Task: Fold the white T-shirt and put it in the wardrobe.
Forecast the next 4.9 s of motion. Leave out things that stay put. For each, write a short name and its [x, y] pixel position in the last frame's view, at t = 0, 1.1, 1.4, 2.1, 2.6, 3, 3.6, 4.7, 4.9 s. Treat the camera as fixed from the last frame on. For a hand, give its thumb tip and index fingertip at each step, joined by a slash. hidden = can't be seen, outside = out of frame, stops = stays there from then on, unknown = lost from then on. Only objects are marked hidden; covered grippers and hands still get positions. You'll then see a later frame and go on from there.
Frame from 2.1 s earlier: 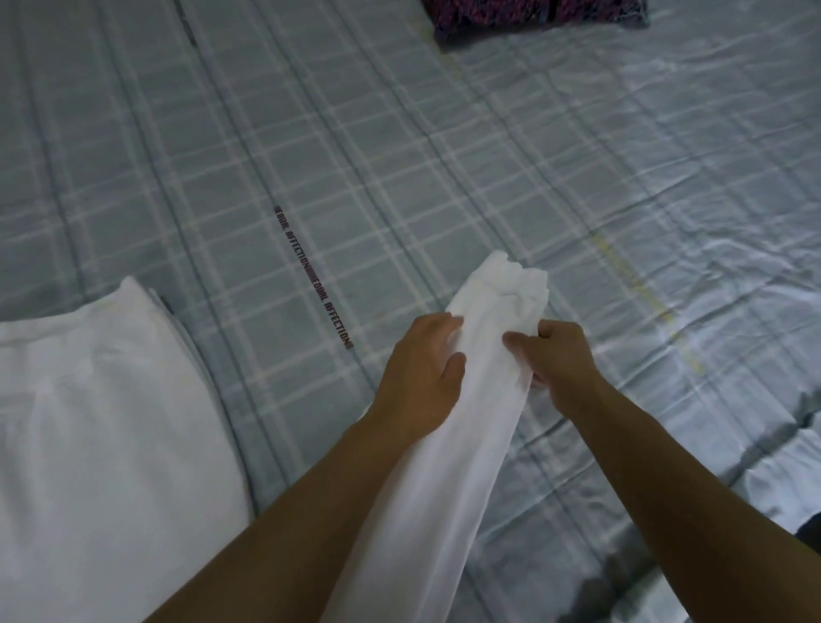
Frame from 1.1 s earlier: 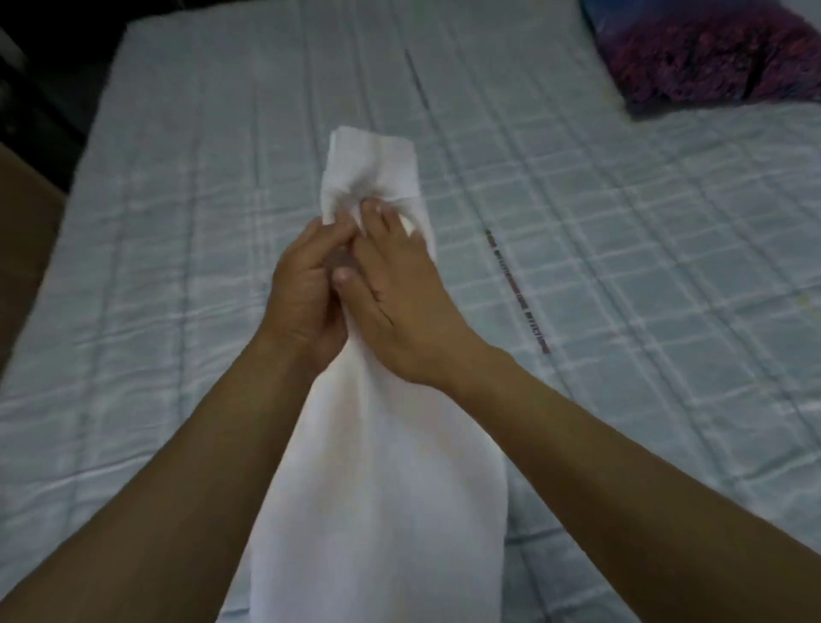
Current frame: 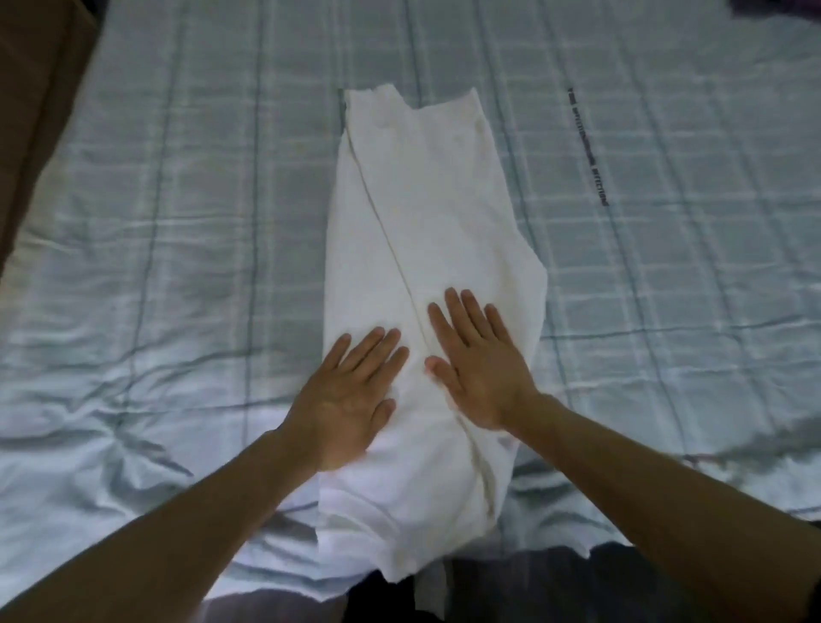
white T-shirt: [430, 321] [433, 318] [433, 274] [412, 177] [412, 177] [412, 177] [421, 214] [436, 269] [436, 269]
left hand: [391, 394]/[399, 346] [354, 469]/[363, 457] [351, 371]/[358, 375] [330, 54]/[309, 50] [380, 190]/[380, 156] [389, 289]/[391, 243] [360, 277]/[365, 269] [409, 276]/[414, 251] [409, 288]/[417, 243]
right hand: [431, 354]/[438, 305] [495, 485]/[482, 421] [503, 395]/[488, 378] [486, 88]/[510, 66] [431, 185]/[441, 146] [452, 270]/[461, 213] [514, 299]/[493, 267] [445, 258]/[454, 219] [441, 270]/[452, 228]

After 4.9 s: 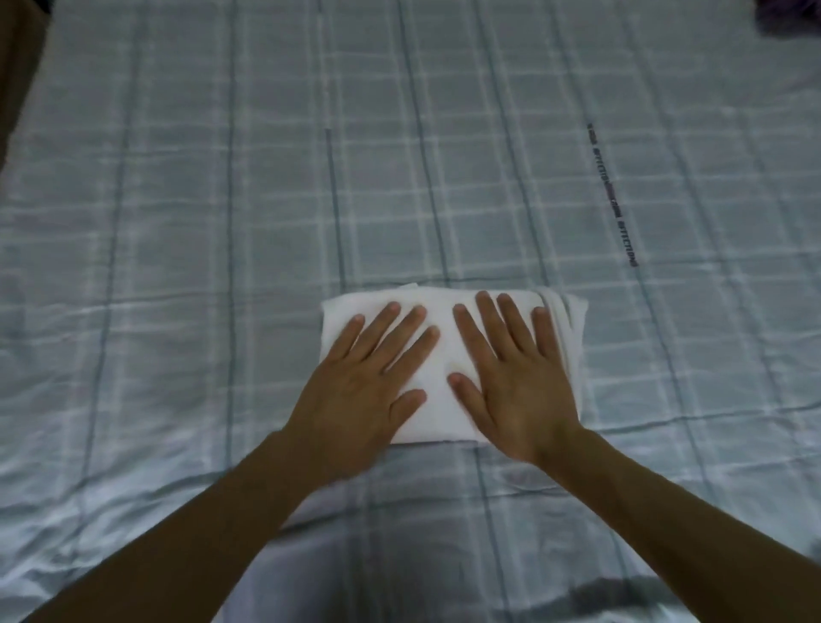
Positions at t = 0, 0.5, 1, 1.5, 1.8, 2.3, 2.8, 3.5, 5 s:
left hand: [417, 390]/[425, 331] [431, 449]/[433, 363] [390, 401]/[431, 328] unknown
right hand: [456, 368]/[467, 310] [475, 449]/[483, 351] [513, 400]/[493, 324] unknown

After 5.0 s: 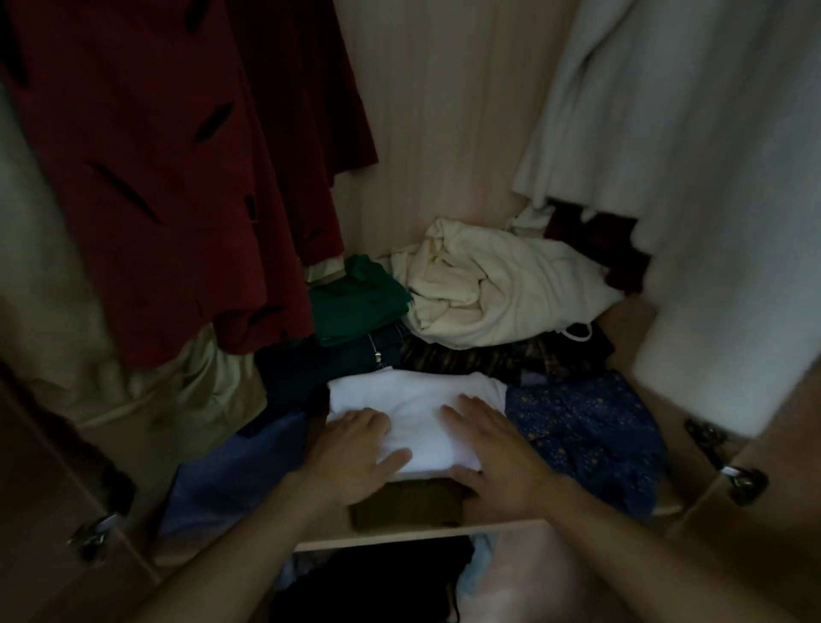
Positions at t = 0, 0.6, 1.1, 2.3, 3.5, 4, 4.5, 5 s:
right-hinged wooden wardrobe door: [776, 540] [776, 540] [776, 540] outside outside [757, 331] [700, 289] [667, 292]
left hand: [406, 451]/[388, 435] [449, 569]/[401, 502] outside unknown
right hand: [447, 465]/[447, 403] [554, 559]/[546, 465] outside unknown

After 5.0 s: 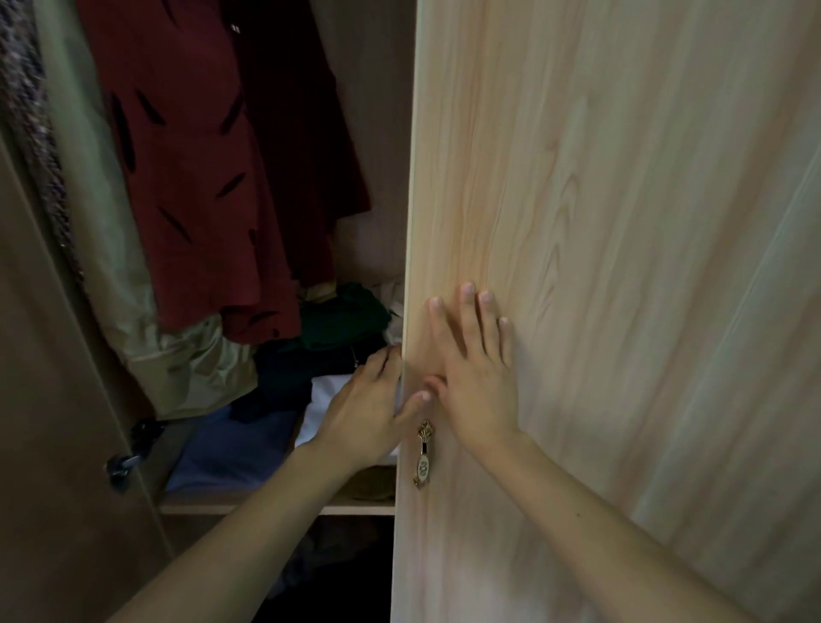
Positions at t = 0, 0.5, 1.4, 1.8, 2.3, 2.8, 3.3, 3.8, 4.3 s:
right-hinged wooden wardrobe door: [564, 308] [534, 280] stops
left-hinged wooden wardrobe door: [49, 437] [49, 437] [49, 437] outside outside [11, 322] [195, 285] [241, 277] [228, 228]
left hand: [427, 387]/[407, 337] [407, 421]/[382, 358] unknown
right hand: [430, 379]/[445, 300] [418, 372]/[421, 330] outside unknown

